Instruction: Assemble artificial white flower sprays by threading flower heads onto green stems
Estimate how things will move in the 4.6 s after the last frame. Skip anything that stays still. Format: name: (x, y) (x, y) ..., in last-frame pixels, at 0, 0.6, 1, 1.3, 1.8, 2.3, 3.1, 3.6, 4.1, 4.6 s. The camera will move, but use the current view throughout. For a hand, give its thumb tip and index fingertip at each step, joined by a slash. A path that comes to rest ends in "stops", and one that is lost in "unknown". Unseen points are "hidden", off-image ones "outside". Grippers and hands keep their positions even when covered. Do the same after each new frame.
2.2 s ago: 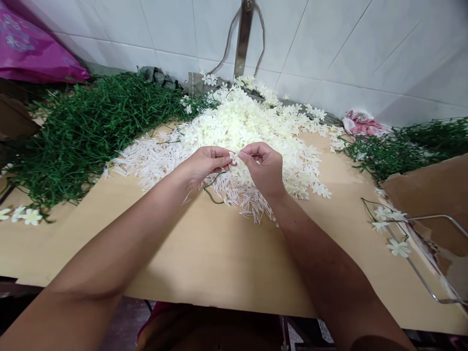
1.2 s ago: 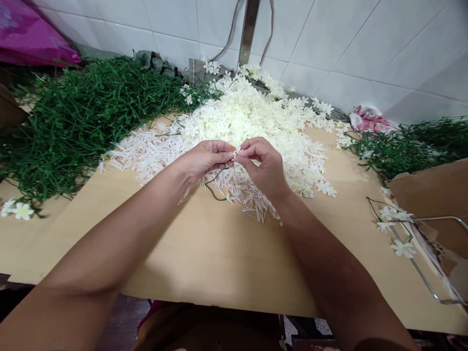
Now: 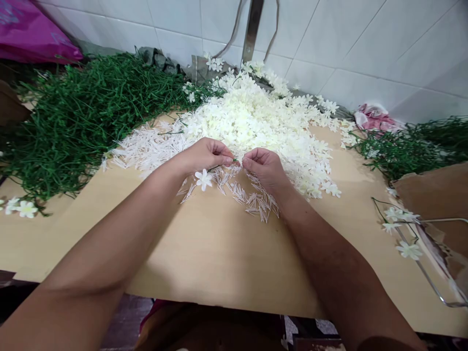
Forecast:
green forked stem with white blossom: (216, 169) (218, 168) (218, 167) (219, 173) (220, 176) (218, 182) (226, 178) (293, 208) (420, 264) (420, 264)
green forked stem: hidden hidden hidden hidden hidden hidden hidden hidden (161, 120) (183, 130)
left hand: (232, 164)/(231, 162) (233, 165)/(231, 164) (233, 166)/(230, 165) (233, 171)/(231, 169) (234, 170)/(232, 170) (243, 163)/(236, 173) (240, 168)/(234, 176) (182, 130)/(183, 130) (157, 107)/(157, 108) (190, 119)/(196, 113)
right hand: (238, 161)/(245, 162) (235, 164)/(242, 165) (232, 164)/(239, 166) (229, 166)/(238, 169) (229, 169)/(238, 169) (241, 164)/(244, 163) (233, 171)/(242, 167) unknown

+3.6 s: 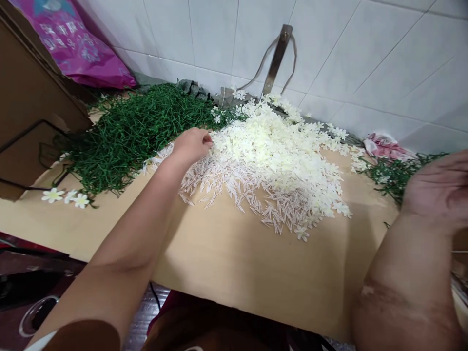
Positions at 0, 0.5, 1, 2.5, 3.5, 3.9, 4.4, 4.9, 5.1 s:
green forked stem with white blossom: (303, 222) (436, 289) stops
green forked stem: hidden (203, 139) (223, 149) (227, 187) (227, 187) (227, 187) (227, 187) (227, 187) (222, 187)
white flower head: hidden hidden hidden hidden (250, 155) (260, 163) (258, 166) (255, 170) (248, 175)
left hand: (211, 146)/(211, 146) (196, 128)/(194, 128) (221, 138)/(226, 134) (256, 168)/(255, 169) (245, 156)/(242, 154) (257, 166)/(252, 164) (256, 168)/(254, 166) (230, 173)/(230, 171) (226, 182)/(227, 179)

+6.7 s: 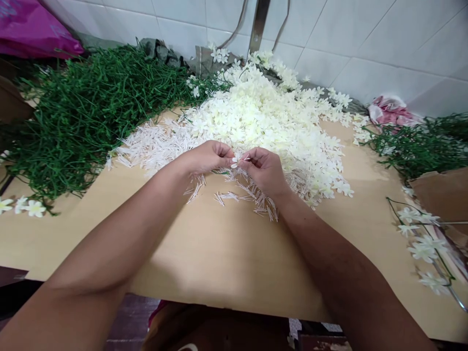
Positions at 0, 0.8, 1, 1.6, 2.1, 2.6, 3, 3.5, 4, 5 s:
green forked stem: (221, 172) (221, 171) (223, 172) (231, 167) (235, 141) (210, 126) (217, 195) (215, 185) stops
white flower head: (235, 161) (236, 163) (236, 164) (242, 159) (260, 146) (228, 115) (227, 215) (228, 208) stops
left hand: (233, 166)/(231, 164) (233, 169)/(232, 167) (234, 170)/(231, 168) (240, 164)/(235, 168) (242, 133)/(240, 138) (220, 107)/(223, 108) (239, 193)/(235, 197) (250, 151)/(249, 150) (239, 148)/(234, 148) (236, 136)/(236, 135)
right hand: (237, 163)/(243, 163) (236, 167)/(242, 167) (237, 168)/(243, 168) (242, 160)/(246, 158) (257, 141)/(264, 144) (231, 197)/(229, 198) (263, 158)/(261, 160) (257, 155)/(258, 153) (269, 141)/(270, 143) (255, 144)/(254, 148)

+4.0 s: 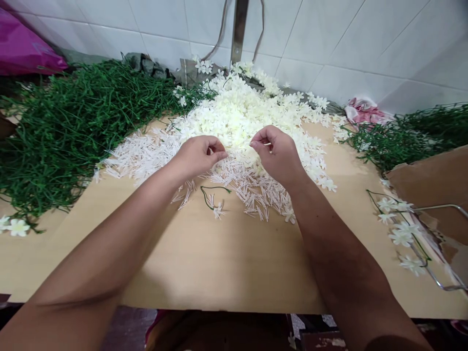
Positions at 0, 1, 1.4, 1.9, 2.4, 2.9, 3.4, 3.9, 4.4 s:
green forked stem: (204, 191) (204, 191) (204, 191) (204, 191) (204, 191) (207, 198) (212, 176) stops
white flower head: (218, 212) (218, 212) (218, 212) (218, 212) (218, 212) (219, 211) (239, 178) (231, 174) (228, 175)
white flower head: hidden (228, 143) (231, 151) (233, 153) (233, 153) (233, 158) (230, 160) (237, 156) (234, 155)
left hand: (226, 153)/(222, 153) (223, 142)/(223, 140) (228, 149)/(228, 149) (233, 150)/(236, 156) (236, 154)/(232, 154) (220, 186)/(223, 189) (222, 159)/(223, 160) (230, 158)/(228, 158) (230, 160)/(226, 161)
right hand: (253, 145)/(254, 147) (240, 149)/(239, 152) (239, 151)/(240, 157) (240, 148)/(242, 158) (236, 152)/(240, 156) (229, 160)/(239, 159) (232, 165)/(237, 161) (238, 154)/(243, 155) (230, 160)/(239, 160)

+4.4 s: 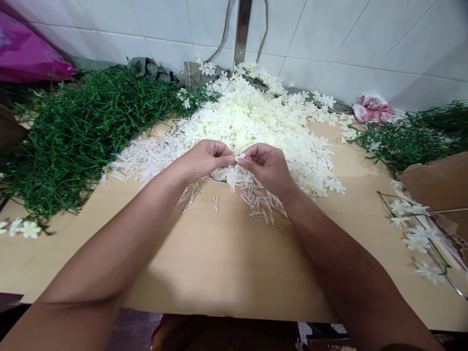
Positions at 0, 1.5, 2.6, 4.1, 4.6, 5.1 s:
green forked stem: (214, 176) outside hidden hidden hidden hidden
green forked stem: hidden hidden hidden (263, 174) (224, 217) (213, 211)
left hand: (234, 162)/(231, 164) (227, 135)/(231, 147) unknown
right hand: (234, 163)/(244, 162) (317, 118)/(314, 119) (180, 123)/(182, 129) unknown

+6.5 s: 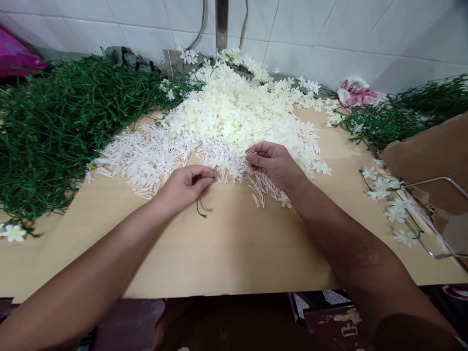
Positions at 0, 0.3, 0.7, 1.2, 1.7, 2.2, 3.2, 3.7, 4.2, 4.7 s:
green forked stem: (197, 203) (200, 199) (205, 195) (204, 193) (204, 193) (204, 193) (196, 199) (195, 201) (197, 203) (193, 203)
white flower head: hidden hidden (223, 166) (222, 166) (218, 164) (215, 167) (218, 167) (219, 171) (216, 175) (215, 174)
left hand: (217, 182)/(217, 184) (225, 182)/(219, 185) (211, 172)/(212, 170) (206, 166)/(217, 167) (217, 169)/(216, 178) (220, 175)/(214, 181) (216, 170)/(213, 173) (217, 171)/(215, 177) (216, 174)/(212, 180) (221, 175)/(212, 179)
right hand: (242, 156)/(249, 154) (227, 168)/(233, 168) (233, 164)/(235, 167) (229, 159)/(231, 163) (224, 163)/(227, 166) (223, 169)/(223, 176) (218, 169)/(227, 167) (223, 171)/(227, 170) (220, 175)/(223, 177) (216, 177)/(223, 176)

